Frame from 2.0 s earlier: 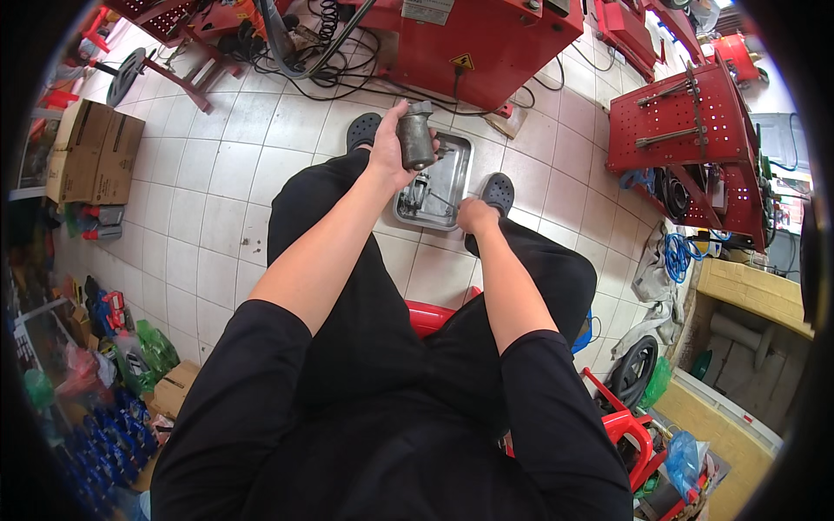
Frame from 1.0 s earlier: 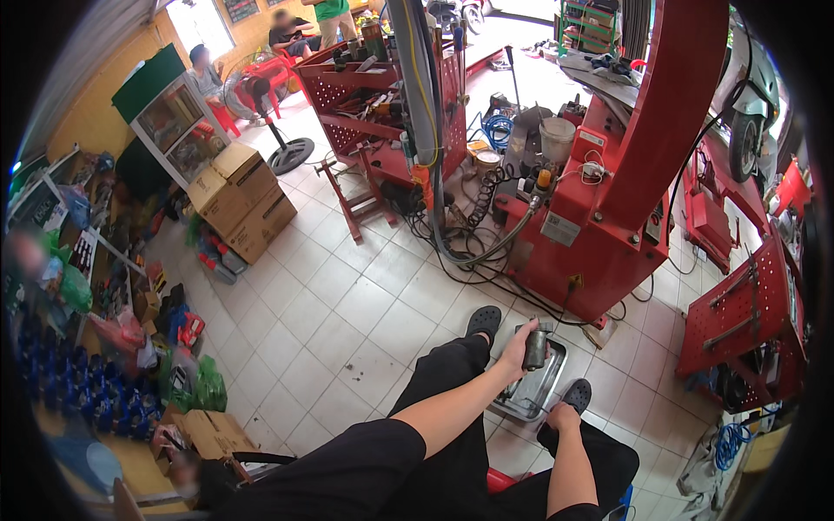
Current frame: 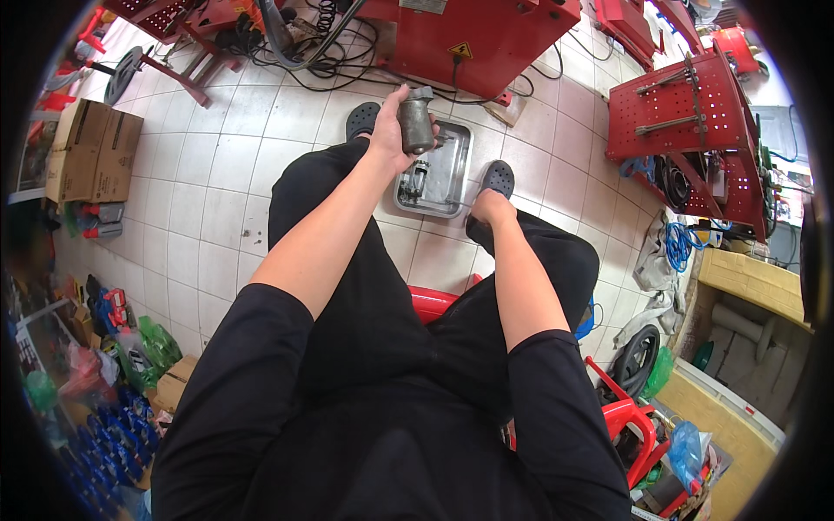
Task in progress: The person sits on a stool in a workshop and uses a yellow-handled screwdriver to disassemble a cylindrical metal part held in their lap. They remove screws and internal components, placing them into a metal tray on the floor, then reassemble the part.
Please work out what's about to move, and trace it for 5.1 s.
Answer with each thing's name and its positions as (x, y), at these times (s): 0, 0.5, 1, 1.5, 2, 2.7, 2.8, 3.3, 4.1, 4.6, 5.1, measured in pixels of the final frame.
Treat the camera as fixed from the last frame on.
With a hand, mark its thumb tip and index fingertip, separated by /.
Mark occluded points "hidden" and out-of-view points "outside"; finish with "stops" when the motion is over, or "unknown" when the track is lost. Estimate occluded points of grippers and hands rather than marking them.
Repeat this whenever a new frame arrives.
cylindrical metal motor body: (416, 128) (419, 127) (420, 126) (421, 126) (421, 126) (446, 164) (443, 163) (430, 153) (423, 151) (419, 147) (430, 130)
round metal motor end cap: (421, 94) (423, 93) (423, 93) (424, 92) (414, 94) (461, 153) (461, 154) (524, 136) (554, 136) (543, 127) (541, 120)
long yellow-handled screwdriver: hidden hidden hidden hidden (507, 153) (466, 113) (463, 114) (558, 90) (589, 88) (578, 91) (573, 103)
left hand: (402, 88)/(425, 106) (405, 87)/(426, 104) (406, 86)/(426, 103) (405, 87)/(428, 104) (386, 89)/(432, 98) (456, 191)/(448, 145) (456, 198)/(445, 148) (451, 175)/(449, 141) (446, 173)/(438, 136) (432, 133)/(434, 131) (439, 214)/(435, 178)
right hand: (483, 212)/(482, 210) (490, 212)/(488, 213) (489, 213)/(489, 212) (491, 210)/(490, 209) (510, 201)/(504, 193) (455, 172)/(463, 145) (453, 173)/(458, 146) (527, 135)/(525, 115) (592, 132)/(529, 99) (575, 123)/(526, 95) (566, 114)/(530, 104)

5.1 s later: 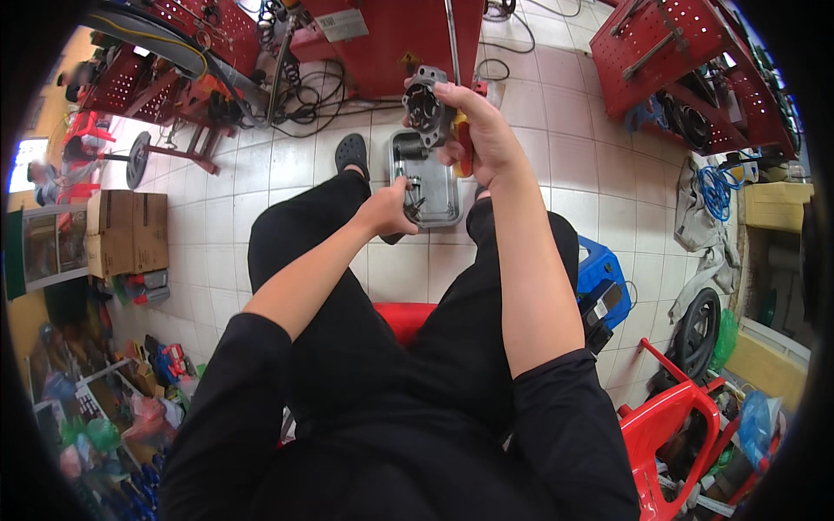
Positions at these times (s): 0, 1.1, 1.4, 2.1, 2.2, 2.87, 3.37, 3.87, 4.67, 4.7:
round metal motor end cap: (427, 107) (467, 126) (465, 124) (429, 116) (429, 116) (387, 130) (392, 125) (402, 120) (401, 142) (401, 142)
long yellow-handled screwdriver: (456, 72) (482, 72) (479, 70) (447, 74) (441, 63) (429, 92) (430, 90) (437, 81) (430, 84) (430, 83)
left hand: (415, 228)/(405, 194) (454, 205)/(434, 198) (455, 212)/(434, 206) (422, 110)/(420, 115) (399, 78)/(426, 89) (367, 123)/(381, 122) (370, 119)/(386, 116) (384, 125)/(393, 112) (397, 124)/(408, 133) (397, 124)/(408, 133)
right hand: (442, 88)/(418, 95) (471, 105)/(465, 119) (471, 103)/(462, 117) (444, 103)/(431, 111) (444, 95)/(420, 105) (412, 123)/(412, 125) (410, 124)/(413, 123) (417, 124)/(417, 118) (412, 122)/(416, 125) (412, 122)/(416, 125)

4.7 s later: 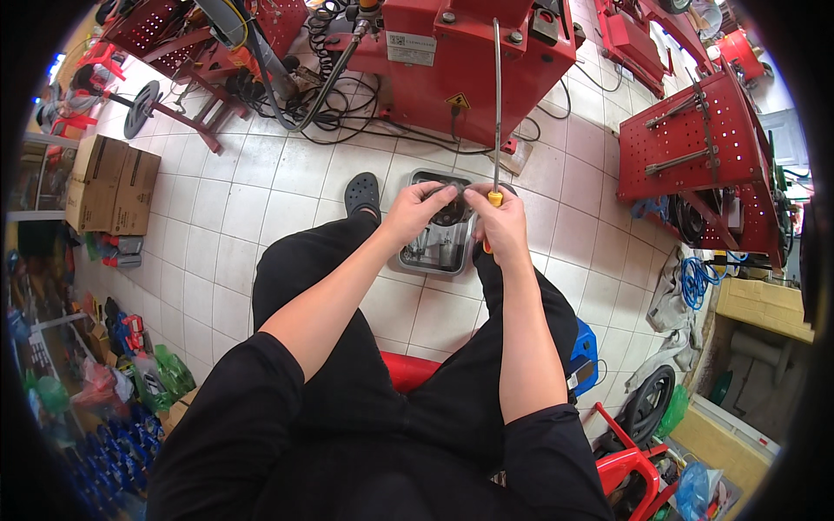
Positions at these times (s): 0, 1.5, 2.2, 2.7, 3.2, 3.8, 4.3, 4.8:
round metal motor end cap: (450, 206) (442, 211) (437, 195) (441, 198) (449, 204) (427, 192) (413, 182) (415, 182)
long yellow-handled screwdriver: (496, 156) (478, 161) (468, 163) (467, 166) (458, 162) (485, 165) (475, 248) (465, 255)
left hand: (452, 189)/(457, 197) (440, 185)/(447, 201) (423, 181)/(434, 181) (428, 182)/(437, 182) (443, 183)/(448, 194) (417, 173)/(423, 185) (395, 168)/(407, 179) (397, 169)/(413, 181)
right hand: (468, 192)/(468, 192) (462, 197)/(465, 196) (458, 207)/(452, 188) (457, 208)/(454, 196) (462, 197)/(469, 189) (469, 198)/(472, 202) (462, 255)/(464, 259) (460, 263)/(461, 255)

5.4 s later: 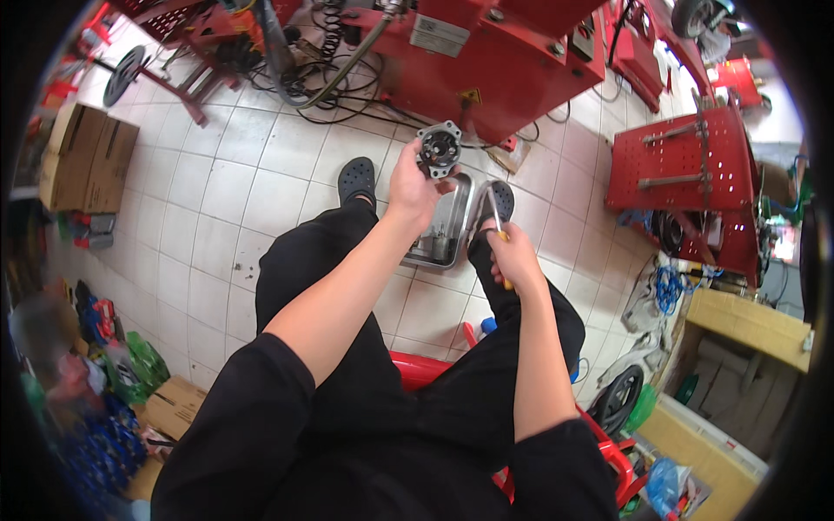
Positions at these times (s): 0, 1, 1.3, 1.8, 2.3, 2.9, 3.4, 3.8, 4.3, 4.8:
round metal motor end cap: (439, 150) (452, 147) (451, 147) (435, 146) (443, 152) (451, 156) (451, 156) (451, 156) (454, 158) (454, 162)
long yellow-handled screwdriver: (499, 227) (517, 316) (518, 316) (521, 317) (555, 297) (542, 308) (543, 307) (547, 307) (580, 287) (587, 277)
left hand: (416, 142)/(441, 143) (431, 129)/(444, 134) (427, 128)/(446, 132) (413, 127)/(438, 132) (419, 132)/(440, 140) (427, 138)/(451, 145) (428, 138)/(451, 145) (429, 137)/(446, 145) (434, 141)/(447, 146) (431, 144)/(456, 151)
right hand: (491, 234)/(493, 239) (520, 354)/(509, 348) (521, 352)/(511, 347) (543, 388)/(568, 327) (574, 314)/(611, 290) (553, 325)/(593, 315) (557, 324)/(598, 311) (565, 323)/(602, 312) (634, 303)/(650, 301) (647, 291)/(656, 286)

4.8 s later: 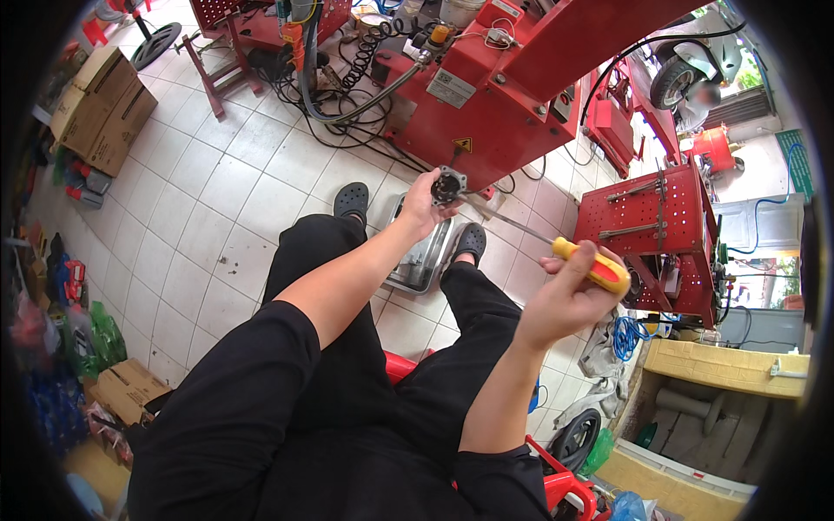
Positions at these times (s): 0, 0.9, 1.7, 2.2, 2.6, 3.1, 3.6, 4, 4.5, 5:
round metal motor end cap: (448, 188) (439, 186) (443, 189) (439, 191) (443, 195) (450, 210) (453, 221) (454, 206) (460, 208) (466, 209)
long yellow-handled screwdriver: (550, 242) (527, 248) (533, 253) (528, 259) (524, 263) (502, 274) (527, 282) (552, 283) (542, 275) (543, 267)
left hand: (433, 170)/(452, 179) (425, 169)/(435, 175) (429, 171)/(439, 178) (425, 172)/(440, 181) (433, 175)/(440, 182) (451, 192)/(452, 201) (460, 201)/(457, 210) (444, 182)/(461, 200) (453, 189)/(466, 204) (455, 190)/(467, 200)
right hand: (592, 244)/(599, 250) (532, 251)/(554, 250) (544, 248)/(564, 255) (530, 258)/(556, 261) (515, 262)/(546, 266) (496, 271)/(514, 272) (535, 272)/(559, 277) (581, 287)/(598, 295) (570, 275)/(589, 284) (565, 258)/(587, 273)

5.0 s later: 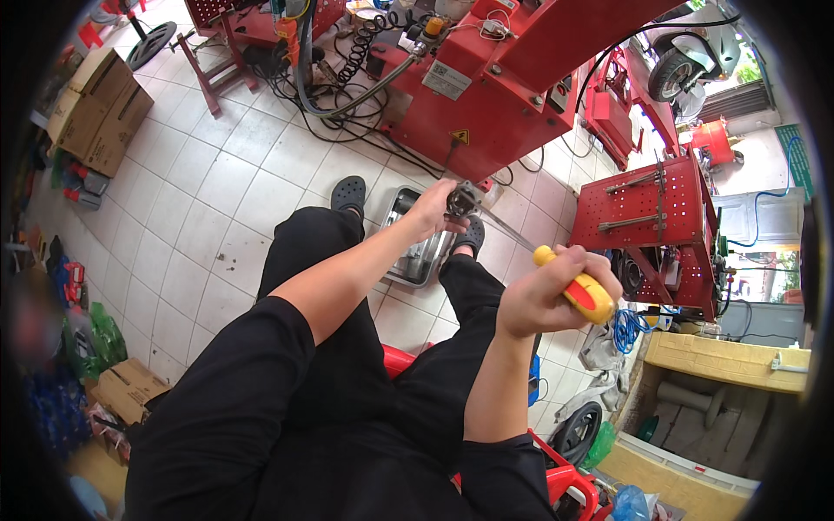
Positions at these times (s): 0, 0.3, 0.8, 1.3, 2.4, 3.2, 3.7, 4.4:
long yellow-handled screwdriver: (541, 255) (512, 266) (554, 249) (536, 254) (531, 265) (544, 244) (533, 258) (538, 261)
right hand: (563, 247)/(586, 262) (519, 263)/(544, 272) (593, 240)/(599, 256) (555, 243)/(579, 260) (537, 256)/(570, 268) (594, 281)/(590, 247) (626, 337)/(585, 286) (613, 316)/(573, 298)

